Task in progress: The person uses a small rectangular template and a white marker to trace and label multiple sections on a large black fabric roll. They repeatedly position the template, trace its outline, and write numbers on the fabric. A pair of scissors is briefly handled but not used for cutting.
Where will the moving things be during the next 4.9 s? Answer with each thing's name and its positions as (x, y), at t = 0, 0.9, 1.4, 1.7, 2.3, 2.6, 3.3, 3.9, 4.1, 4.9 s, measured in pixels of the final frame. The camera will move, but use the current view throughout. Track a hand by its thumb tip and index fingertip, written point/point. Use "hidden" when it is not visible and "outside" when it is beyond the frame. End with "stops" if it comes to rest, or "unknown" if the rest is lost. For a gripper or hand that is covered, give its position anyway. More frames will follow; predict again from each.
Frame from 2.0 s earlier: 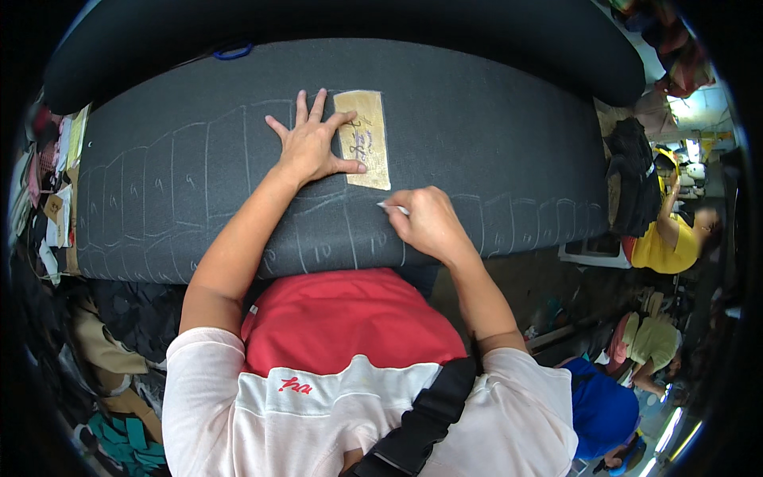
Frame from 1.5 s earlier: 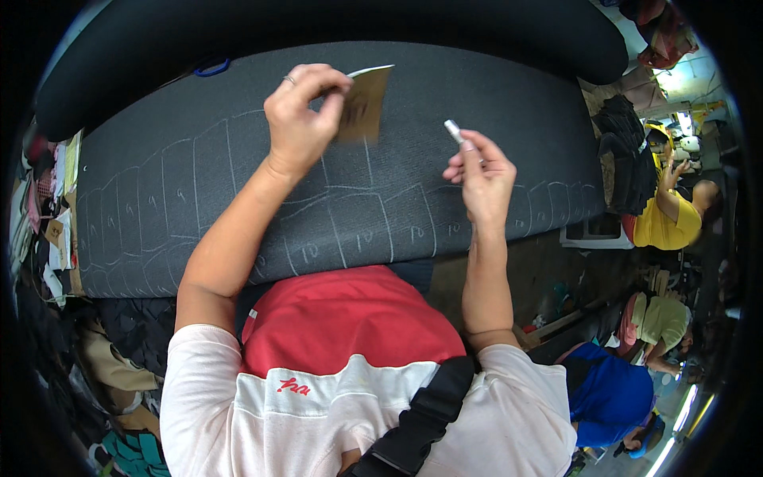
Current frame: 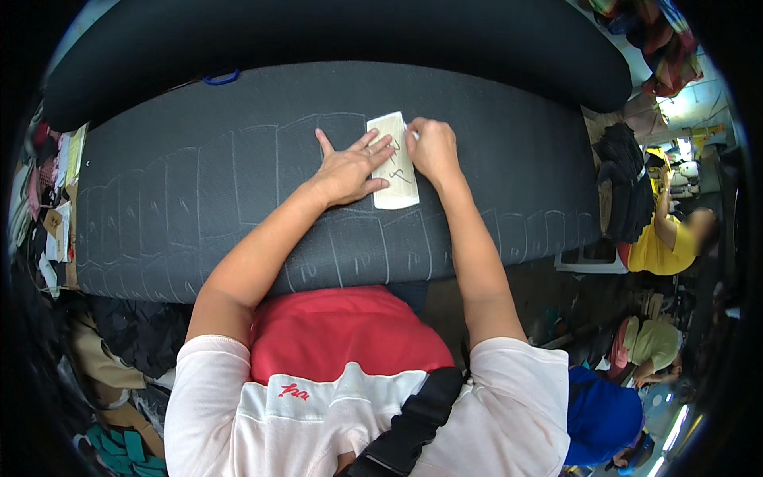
rectangular cardboard template: (393, 161) (457, 103) (432, 161) (433, 168) hidden hidden (429, 161) (441, 193) (453, 183) (469, 163)
white chalk marker: (412, 132) (499, 164) (466, 175) (432, 118) (444, 113) (454, 120) (462, 208) (503, 177) (506, 186) (494, 175)
left hand: (386, 185)/(390, 149) (437, 146)/(450, 148) (426, 187)/(427, 150) (425, 190)/(428, 153) unknown
right hand: (410, 129)/(411, 130) (518, 156)/(493, 143) (459, 178)/(461, 163) (427, 118)/(424, 118) (443, 109)/(445, 111) (454, 116)/(453, 115) (459, 207)/(460, 206) (513, 180)/(499, 178) (522, 188)/(505, 184) (483, 186)/(490, 171)

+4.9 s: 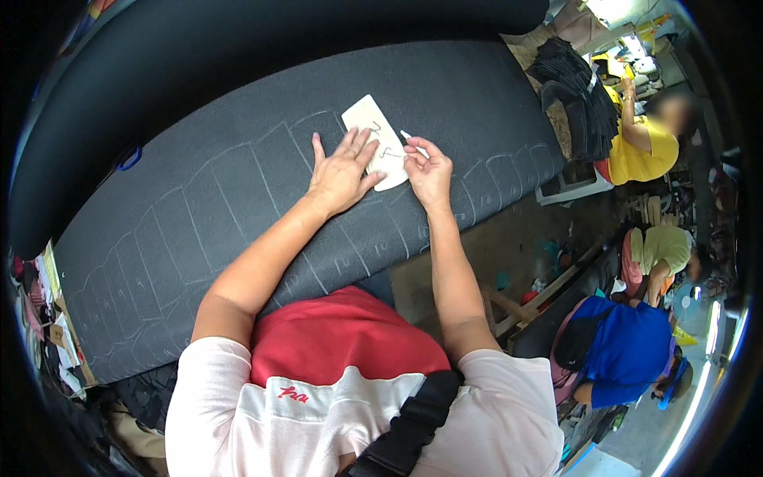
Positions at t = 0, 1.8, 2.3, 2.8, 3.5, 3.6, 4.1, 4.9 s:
rectangular cardboard template: (378, 142) (377, 145) (382, 146) (414, 122) (413, 146) (413, 145) (413, 141) (413, 134)
white chalk marker: (414, 143) (421, 181) (429, 155) (452, 137) (386, 95) (385, 94) (424, 107) (472, 154)
left hand: (379, 169)/(375, 136) (381, 179)/(369, 139) (370, 120)/(369, 96) (419, 163)/(420, 129) (420, 159)/(409, 123) (420, 159)/(409, 123) unknown
right hand: (405, 159)/(407, 140) (417, 180)/(417, 181) (426, 153)/(416, 145) (436, 153)/(440, 126) (382, 93)/(382, 94) (382, 93)/(381, 95) (423, 104)/(423, 109) (471, 147)/(466, 145)

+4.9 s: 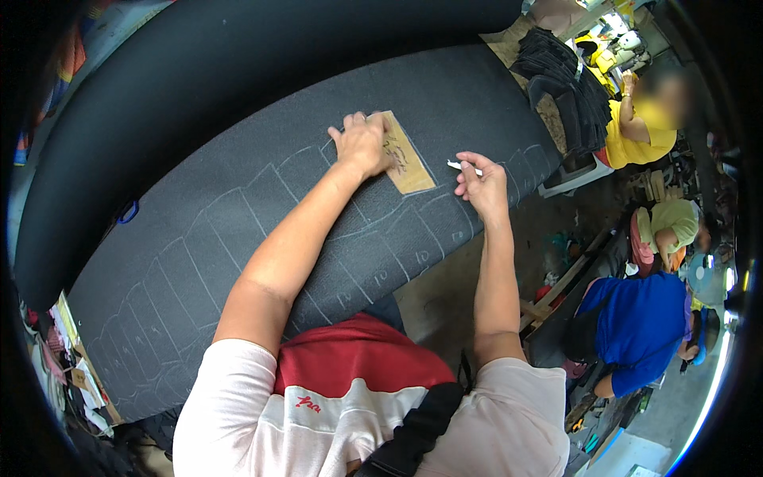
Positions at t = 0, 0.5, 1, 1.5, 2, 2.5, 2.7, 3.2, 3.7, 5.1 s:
rectangular cardboard template: (402, 155) (443, 125) (434, 139) (431, 139) (433, 139) (451, 123) (482, 121) (452, 126) (448, 122) (460, 127)
white chalk marker: (464, 168) (472, 142) (448, 116) (427, 96) (468, 168) (471, 148) (507, 128) (482, 132) (437, 95) (485, 149)
left hand: (391, 154)/(380, 126) (452, 176)/(452, 148) (439, 166)/(428, 133) (441, 165)/(428, 134) (439, 166)/(427, 135) (442, 116)/(439, 101) (483, 163)/(489, 158) (462, 153)/(456, 126) (466, 156)/(460, 129) (451, 120)/(431, 103)
right hand: (462, 162)/(457, 159) (456, 150)/(460, 128) (441, 116)/(438, 113) (426, 94)/(427, 94) (466, 170)/(469, 169) (490, 148)/(470, 143) (506, 142)/(501, 122) (474, 139)/(474, 125) (429, 94)/(429, 94) (480, 143)/(480, 139)

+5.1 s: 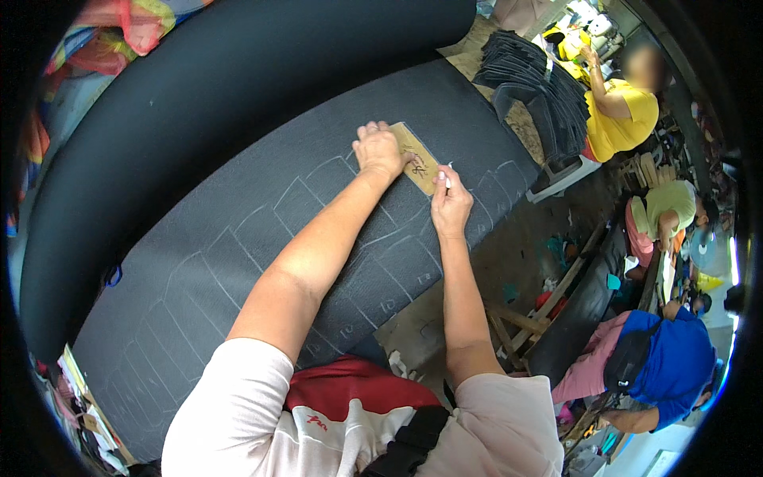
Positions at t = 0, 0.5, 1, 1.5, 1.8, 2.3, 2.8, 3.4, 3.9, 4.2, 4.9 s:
rectangular cardboard template: (416, 160) (451, 155) (451, 143) (444, 144) (444, 156) (437, 141) (444, 142) (232, 212) (158, 290) stops
white chalk marker: (448, 178) (476, 181) (484, 159) (477, 130) (422, 123) (441, 108) (465, 172) (472, 188) (193, 335) (164, 349) (185, 330)
left hand: (410, 151)/(387, 135) (450, 200)/(453, 189) (453, 181)/(449, 153) (453, 182)/(447, 156) (452, 184)/(447, 156) (450, 183)/(444, 156) (452, 181)/(446, 155) (252, 240)/(224, 211) (154, 305)/(128, 294) (105, 356)/(108, 339) (168, 297)/(144, 277)
right hand: (442, 172)/(442, 167) (476, 183)/(471, 167) (470, 164)/(473, 149) (469, 127)/(469, 125) (417, 120)/(419, 122) (434, 107)/(438, 108) (466, 170)/(470, 173) (462, 181)/(464, 176) (193, 337)/(188, 332) (167, 354)/(166, 351) (184, 332)/(182, 329)

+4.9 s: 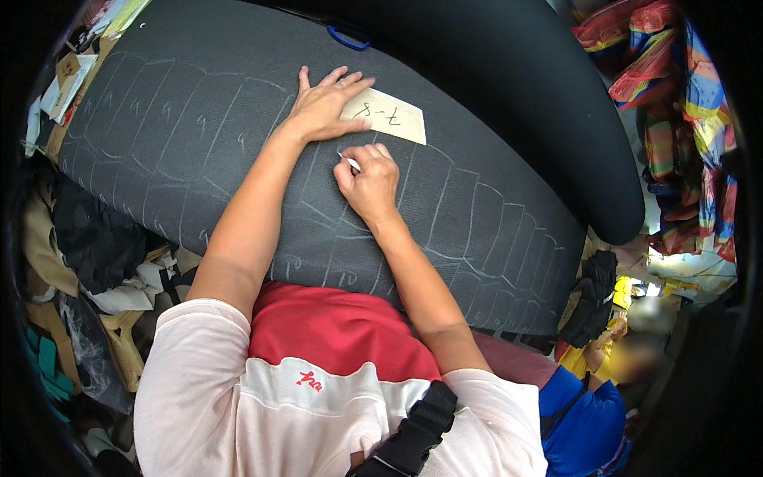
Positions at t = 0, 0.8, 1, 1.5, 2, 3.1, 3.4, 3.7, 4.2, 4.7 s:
rectangular cardboard template: (384, 116) (364, 94) (364, 93) (362, 93) (357, 90) (353, 88) (352, 88) (350, 87) (344, 85) (338, 82)
white chalk marker: (349, 161) (401, 169) (425, 180) (462, 193) (481, 205) (521, 241) (513, 251) (530, 255) (543, 263) (553, 272)
left hand: (360, 118)/(364, 79) (353, 105)/(341, 84) (351, 101)/(339, 81) (347, 100)/(334, 80) (340, 98)/(328, 78) (333, 95)/(324, 80) (332, 93)/(323, 78) (329, 92)/(320, 77) (323, 91)/(315, 76) (316, 87)/(308, 72)
right hand: (346, 161)/(347, 156) (399, 167)/(400, 165) (423, 177)/(424, 174) (454, 186)/(456, 184) (477, 202)/(479, 199) (517, 235)/(518, 233) (513, 246)/(515, 244) (529, 251)/(532, 251) (543, 257)/(544, 259) (552, 265)/(552, 267)

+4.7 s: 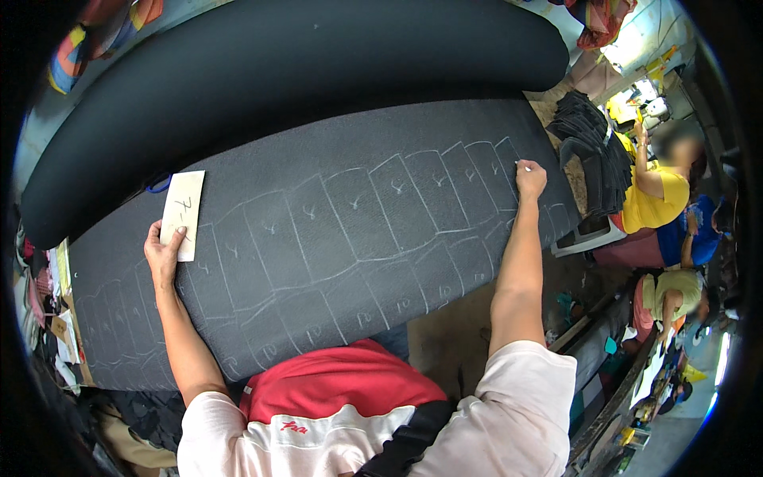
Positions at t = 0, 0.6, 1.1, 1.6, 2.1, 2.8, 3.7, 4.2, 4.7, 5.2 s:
rectangular cardboard template: (182, 215) (284, 162) (531, 181) (516, 167) (523, 167) (517, 160) (522, 170) (240, 223) (231, 248) (247, 238)
white chalk marker: (525, 166) (521, 161) (561, 201) (544, 183) (563, 189) hidden (541, 206) (535, 168) hidden hidden
left hand: (180, 227)/(170, 221) (258, 186)/(254, 182) (495, 219)/(499, 170) (515, 189)/(513, 173) (528, 188)/(527, 167) (524, 189)/(524, 173) (524, 195)/(523, 173) (282, 265)/(244, 228) (224, 251)/(214, 245) (205, 236)/(178, 222)
right hand: (516, 161)/(519, 163) (520, 159)/(515, 157) (545, 193)/(557, 183) (533, 181)/(545, 170) (562, 189)/(563, 186) (519, 135)/(522, 137) (541, 198)/(538, 198) (530, 163)/(534, 162) (543, 160)/(544, 157) (493, 153)/(511, 152)

